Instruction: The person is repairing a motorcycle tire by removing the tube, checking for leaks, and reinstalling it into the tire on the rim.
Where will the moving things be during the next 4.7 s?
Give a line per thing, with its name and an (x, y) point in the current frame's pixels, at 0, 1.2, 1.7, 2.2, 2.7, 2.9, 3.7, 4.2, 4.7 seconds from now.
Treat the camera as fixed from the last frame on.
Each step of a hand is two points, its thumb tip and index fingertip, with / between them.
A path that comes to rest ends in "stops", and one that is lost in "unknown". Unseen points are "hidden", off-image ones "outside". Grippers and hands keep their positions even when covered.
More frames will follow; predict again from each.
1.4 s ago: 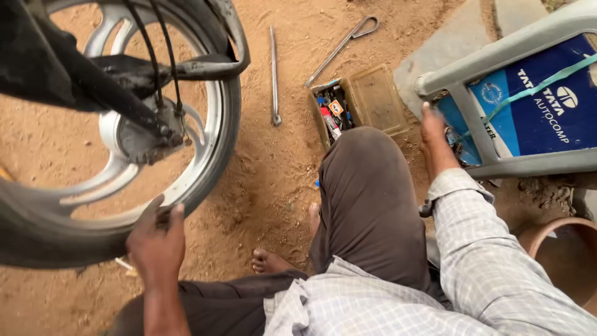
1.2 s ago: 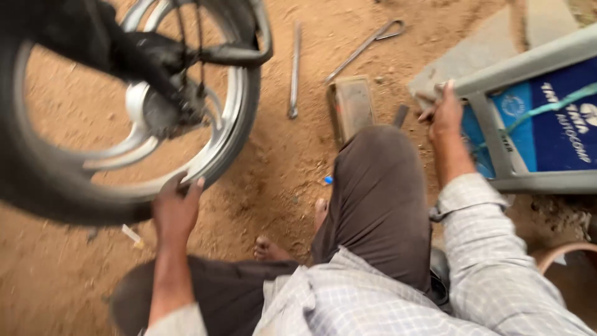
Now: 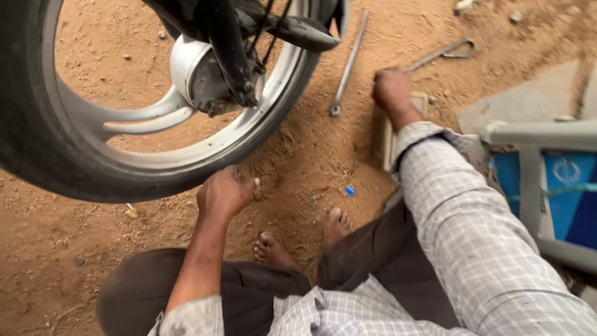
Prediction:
motorcycle front wheel with tire: (201, 70) (191, 81) (200, 99) (199, 83) (190, 80) (189, 77) (214, 65) (214, 50) (214, 48)
loop-handled metal tire lever: (431, 59) (278, 161) (251, 169) (251, 156) (238, 125) (234, 122) (256, 167) (242, 170) (242, 170)
left hand: (254, 181)/(234, 170) (301, 160)/(279, 141) (258, 170)/(253, 166) (262, 151)/(256, 149) (250, 116)/(249, 119) (244, 112)/(246, 117) (120, 110)/outside (146, 143)/(18, 146) (136, 145)/(12, 148)
right hand: (378, 86)/(375, 82) (275, 127)/(270, 108) (244, 45)/(236, 41) (216, 27)/(222, 15) (241, 38)/(229, 18) (264, 34)/(251, 16) (232, 169)/(242, 160) (166, 164)/(156, 147) (213, 185)/(216, 167)

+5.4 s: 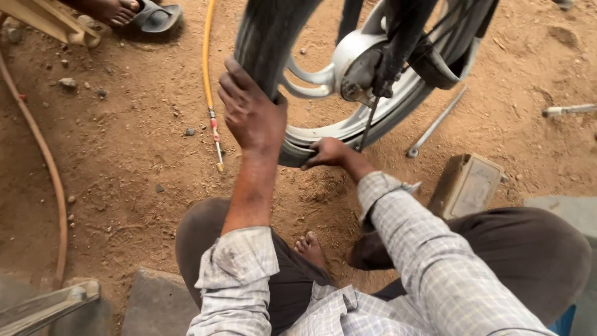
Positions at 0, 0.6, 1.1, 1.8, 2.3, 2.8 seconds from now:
motorcycle front wheel with tire: (359, 65) (357, 84) (352, 87) (353, 85) (352, 83) (355, 74)
loop-handled metal tire lever: (364, 140) (364, 140) (364, 140) (360, 172) (366, 156) (374, 149)
left hand: (279, 95)/(220, 57) (295, 81)/(245, 48) (276, 85)/(237, 43) (273, 81)/(237, 44) (275, 81)/(234, 45) (371, 95)/(355, 82)
right hand: (305, 172)/(311, 156) (280, 93)/(262, 88) (316, 176)/(316, 158) (353, 163)/(357, 166) (368, 147)/(359, 157) (369, 138)/(363, 144)

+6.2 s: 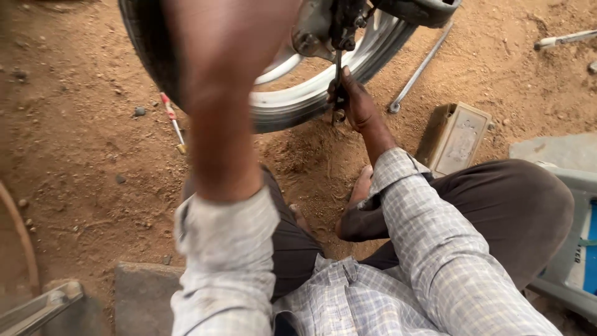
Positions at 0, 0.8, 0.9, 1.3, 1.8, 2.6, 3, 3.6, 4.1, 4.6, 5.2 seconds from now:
motorcycle front wheel with tire: (310, 33) outside outside (312, 4) outside (317, 2) outside (321, 1) (312, 13) stops
right hand: (350, 69)/(333, 89) (214, 87)/(207, 63) (207, 83)/(197, 61) (263, 134)/(268, 110) (226, 107)/(226, 90) (197, 51)/(191, 53) (256, 129)/(258, 114) (226, 113)/(230, 101) (207, 107)/(210, 89) (227, 117)/(232, 94) (210, 107)/(207, 84)

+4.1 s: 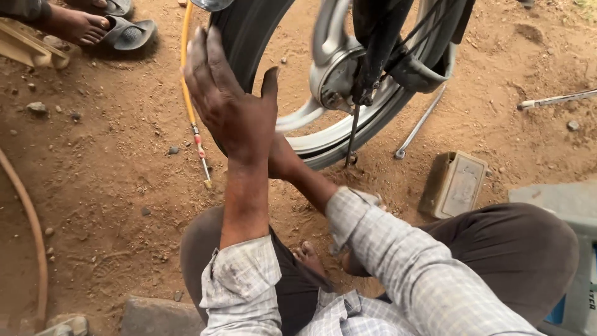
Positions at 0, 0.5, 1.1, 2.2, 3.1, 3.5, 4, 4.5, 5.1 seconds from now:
motorcycle front wheel with tire: (334, 79) (334, 78) (333, 79) (331, 79) (330, 78) (332, 72) (331, 78) (329, 89) (325, 97)
left hand: (274, 69)/(208, 33) (255, 80)/(200, 46) (252, 91)/(199, 47) (240, 84)/(195, 48) (241, 82)/(194, 46) (261, 78)/(185, 53) (225, 79)/(218, 84) (180, 114)/(199, 110) (231, 165)/(245, 162)
right hand: (245, 147)/(247, 134) (259, 158)/(262, 141) (247, 148)/(244, 131) (256, 153)/(255, 143) (288, 178)/(294, 170) (246, 121)/(239, 124) (259, 167)/(261, 160) (259, 175)/(266, 165) (235, 105)/(229, 97)

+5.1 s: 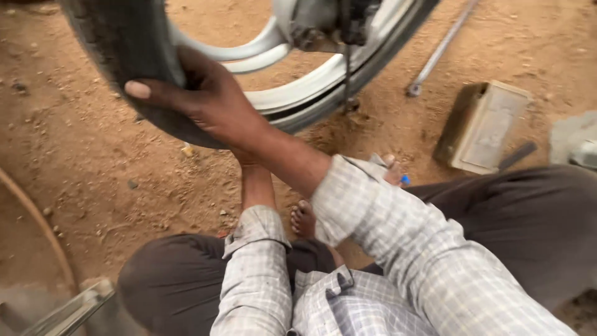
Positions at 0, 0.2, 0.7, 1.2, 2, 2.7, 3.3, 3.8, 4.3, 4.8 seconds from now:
motorcycle front wheel with tire: (303, 28) (301, 19) (307, 12) (312, 18) (301, 15) (301, 35) (305, 46) (296, 27) (278, 31) (302, 26)
loop-handled metal tire lever: (347, 79) (347, 79) (347, 79) (347, 79) (353, 103) (397, 121) stops
left hand: (202, 129)/(221, 119) (203, 117)/(220, 100) (130, 124)/(169, 103) (180, 116)/(203, 97) (239, 126)/(244, 117) (275, 132)/(266, 122) (269, 132)/(260, 123) (267, 131)/(249, 122) (209, 115)/(183, 114) (230, 99)/(162, 122)
right hand: (142, 96)/(148, 66) (205, 142)/(209, 102) (163, 138)/(175, 99) (164, 118)/(172, 92) (324, 111)/(330, 107) (266, 109)/(265, 104) (229, 26)/(216, 8) (281, 101)/(283, 86) (215, 103)/(199, 80) (309, 114)/(301, 102)

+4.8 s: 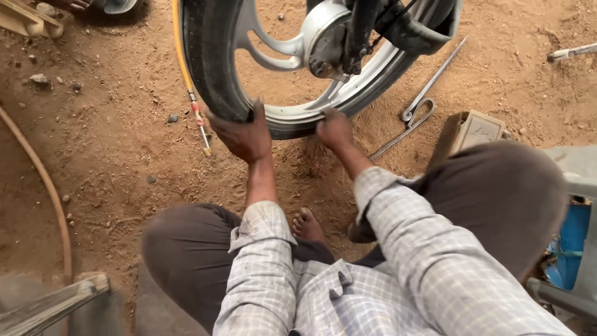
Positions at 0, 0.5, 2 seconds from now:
left hand: (261, 99)/(203, 112) (236, 87)/(174, 75) (347, 115)/(373, 91)
right hand: (324, 123)/(318, 114) (333, 127)/(321, 115) (348, 156)/(349, 149)

